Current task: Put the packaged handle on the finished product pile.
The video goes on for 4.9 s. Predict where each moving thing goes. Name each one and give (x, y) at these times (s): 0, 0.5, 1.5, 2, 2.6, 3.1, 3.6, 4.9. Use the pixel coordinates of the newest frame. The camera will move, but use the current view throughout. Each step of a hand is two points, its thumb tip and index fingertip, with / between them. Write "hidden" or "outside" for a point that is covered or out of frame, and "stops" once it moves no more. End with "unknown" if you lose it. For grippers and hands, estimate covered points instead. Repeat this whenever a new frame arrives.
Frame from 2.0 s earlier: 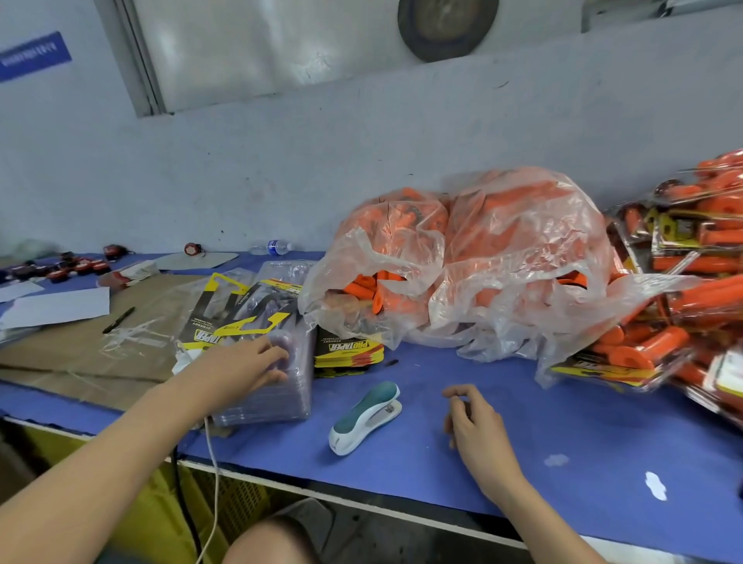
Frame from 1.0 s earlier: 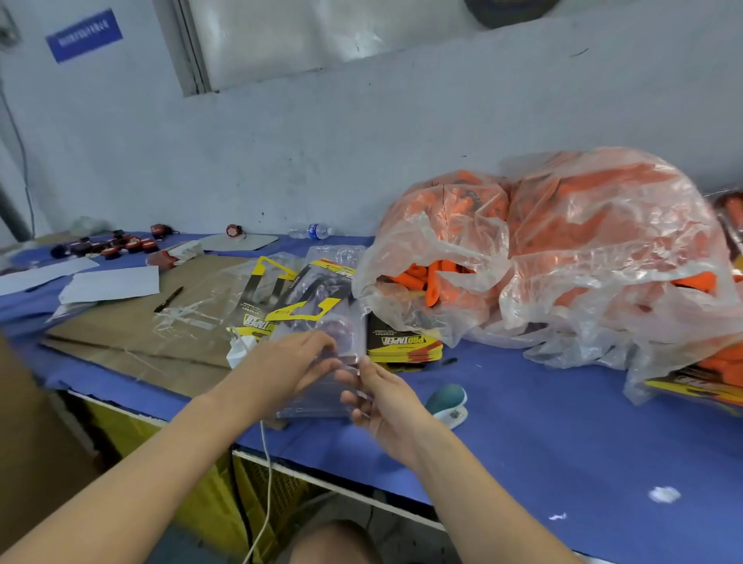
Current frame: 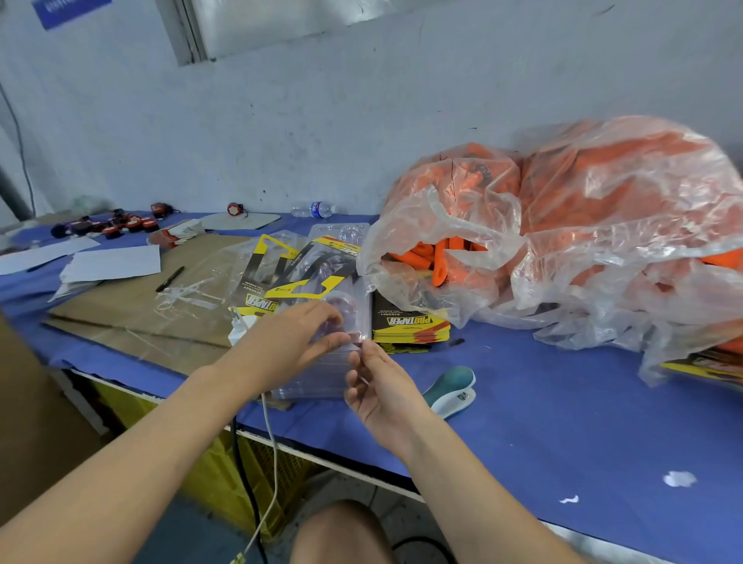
clear plastic clamshell: (331, 294) (330, 294) (323, 231) (342, 270) (331, 282) (331, 283) (331, 282) (330, 272)
loose black and yellow printed card: (316, 271) (316, 271) (273, 284) (264, 273) stops
left hand: (348, 337)/(341, 326) (361, 341)/(355, 324) (286, 193)/(286, 197) (366, 323)/(367, 305) (374, 348)/(366, 320) (375, 349)/(365, 322) (373, 343)/(367, 320) (378, 323)/(376, 294)
right hand: (360, 345)/(348, 342) (361, 347)/(347, 350) (360, 346)/(351, 351) (391, 282)/(364, 299) (378, 322)/(364, 318) (384, 327)/(368, 314) (382, 329)/(369, 312) (388, 312)/(376, 304)

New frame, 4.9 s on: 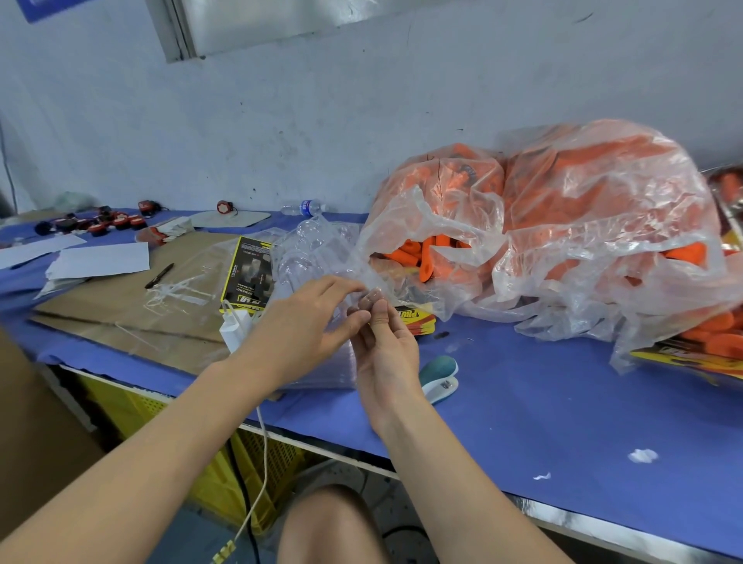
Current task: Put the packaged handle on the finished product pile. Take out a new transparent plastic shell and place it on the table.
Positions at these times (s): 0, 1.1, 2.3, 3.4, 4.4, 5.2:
clear plastic clamshell: (319, 265) (256, 167) (541, 310) (725, 411) (719, 422) (719, 437)
left hand: (365, 313)/(363, 287) (198, 135)/(199, 132) (353, 303)/(371, 318) (505, 378)/(504, 402) (480, 382)/(492, 393) (504, 400)/(516, 406)
right hand: (375, 304)/(364, 296) (361, 335)/(354, 339) outside (710, 429)/(686, 490) (652, 400)/(635, 385) (644, 404)/(632, 395)

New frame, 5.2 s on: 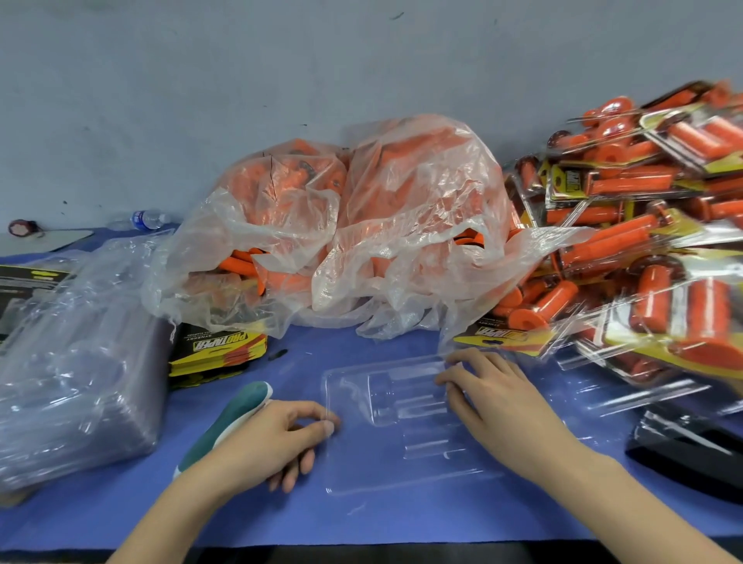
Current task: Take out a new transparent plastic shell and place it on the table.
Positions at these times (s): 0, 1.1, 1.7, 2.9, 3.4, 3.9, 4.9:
clear plastic clamshell: (511, 413) (501, 412) (499, 412) (487, 410) (481, 411) stops
stack of black and yellow cards: (217, 351) (224, 344) (223, 347) (222, 347) (225, 346) (219, 365) (217, 370)
left hand: (326, 422)/(339, 426) (236, 356)/(237, 334) (232, 357)/(242, 326) (231, 368)/(242, 325) (238, 379)/(250, 328) (238, 403)/(247, 346) (230, 386)/(238, 371)
right hand: (454, 394)/(445, 386) (457, 362)/(443, 357) (461, 361)/(443, 357) (455, 380)/(445, 375) (455, 385)/(445, 377) (457, 385)/(446, 377) (376, 370)/(352, 362)

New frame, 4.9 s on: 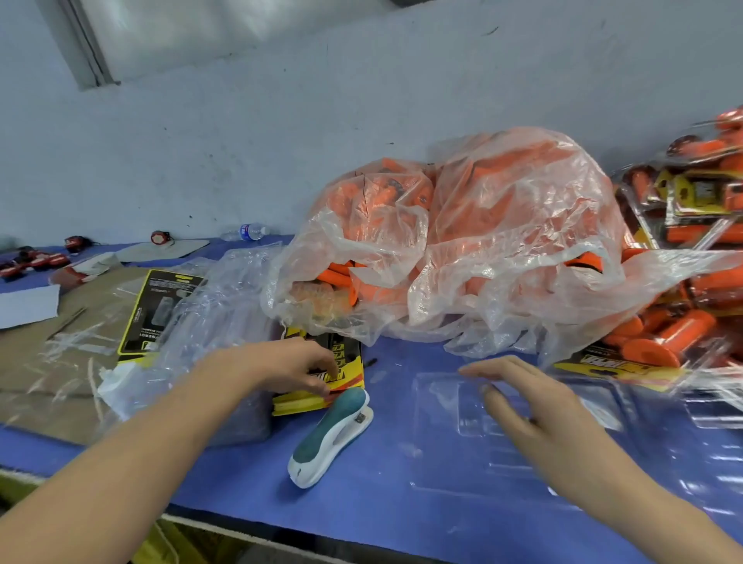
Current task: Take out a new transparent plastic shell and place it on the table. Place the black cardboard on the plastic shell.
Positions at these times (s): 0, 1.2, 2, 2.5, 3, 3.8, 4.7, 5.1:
black cardboard insert with cutouts: hidden (309, 297) (319, 352) (315, 355) (318, 354) (292, 266) (503, 342) (534, 425)
left hand: (331, 389)/(336, 375) (269, 267)/(265, 277) (342, 345)/(338, 363) (344, 347)/(343, 359) (336, 346)/(338, 361) (251, 195)/(248, 196) (388, 297)/(396, 312) (436, 378)/(452, 376)
right hand: (483, 392)/(458, 380) (345, 357)/(343, 353) (347, 340)/(341, 349) (352, 345)/(342, 359) (358, 351)/(344, 359) (362, 368)/(349, 359) (603, 342)/(579, 346) (608, 372)/(594, 380)

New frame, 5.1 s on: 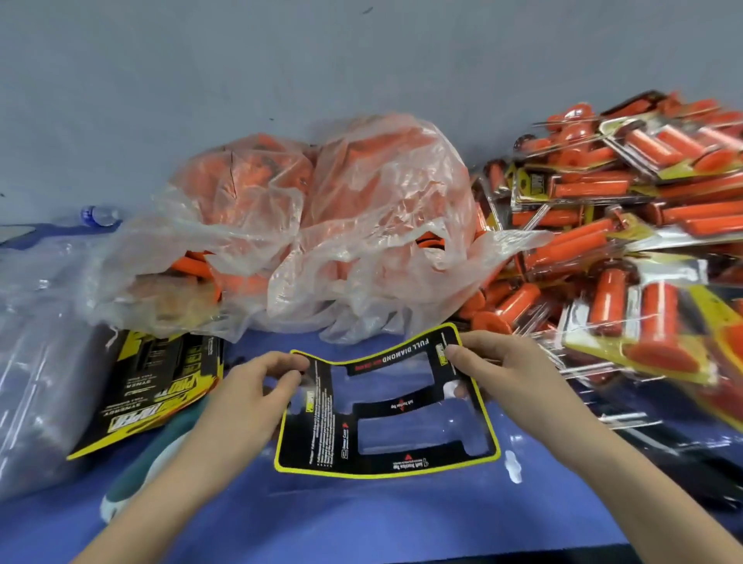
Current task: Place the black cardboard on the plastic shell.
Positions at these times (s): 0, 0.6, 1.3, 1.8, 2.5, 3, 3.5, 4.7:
black cardboard insert with cutouts: (387, 407) (368, 417) (383, 415) (383, 414) (381, 412) (377, 405) (379, 404) (384, 406)
left hand: (294, 372)/(310, 368) (275, 384)/(290, 379) (300, 398)/(308, 379) (313, 456)/(327, 459) (322, 471)/(319, 463) (356, 479)/(361, 463) (358, 477)/(358, 474) (365, 419)/(362, 427)
right hand: (448, 346)/(437, 356) (474, 369)/(464, 360) (468, 381)/(463, 380) (469, 379)/(463, 373) (461, 364)/(452, 356) (435, 478)/(431, 465) (441, 465)/(452, 460) (472, 404)/(459, 394)

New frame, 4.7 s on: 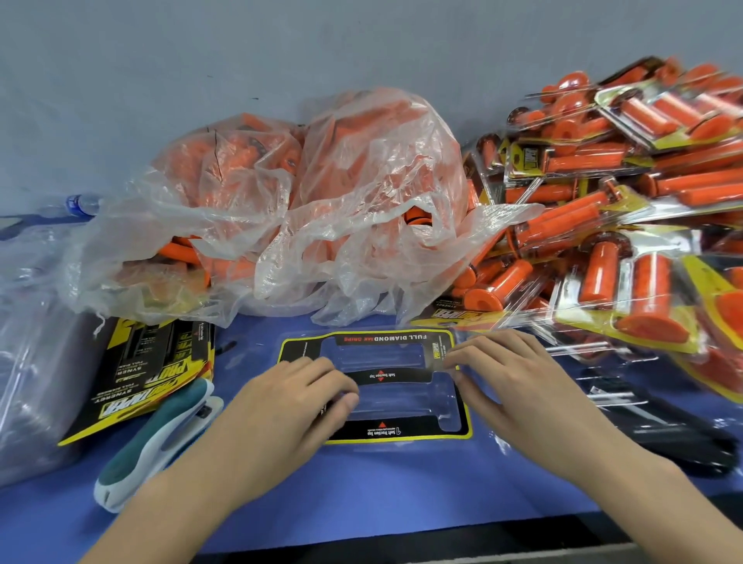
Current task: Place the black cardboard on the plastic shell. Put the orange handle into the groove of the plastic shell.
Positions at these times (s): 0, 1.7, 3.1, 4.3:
orange handle grip: hidden hidden (372, 348) (387, 285)
left hand: (352, 397)/(351, 404) (400, 228)/(394, 226) (316, 320)/(333, 336) (359, 297)/(377, 326)
right hand: (460, 379)/(448, 370) (484, 276)/(466, 269) (396, 354)/(404, 324) (388, 333)/(370, 315)

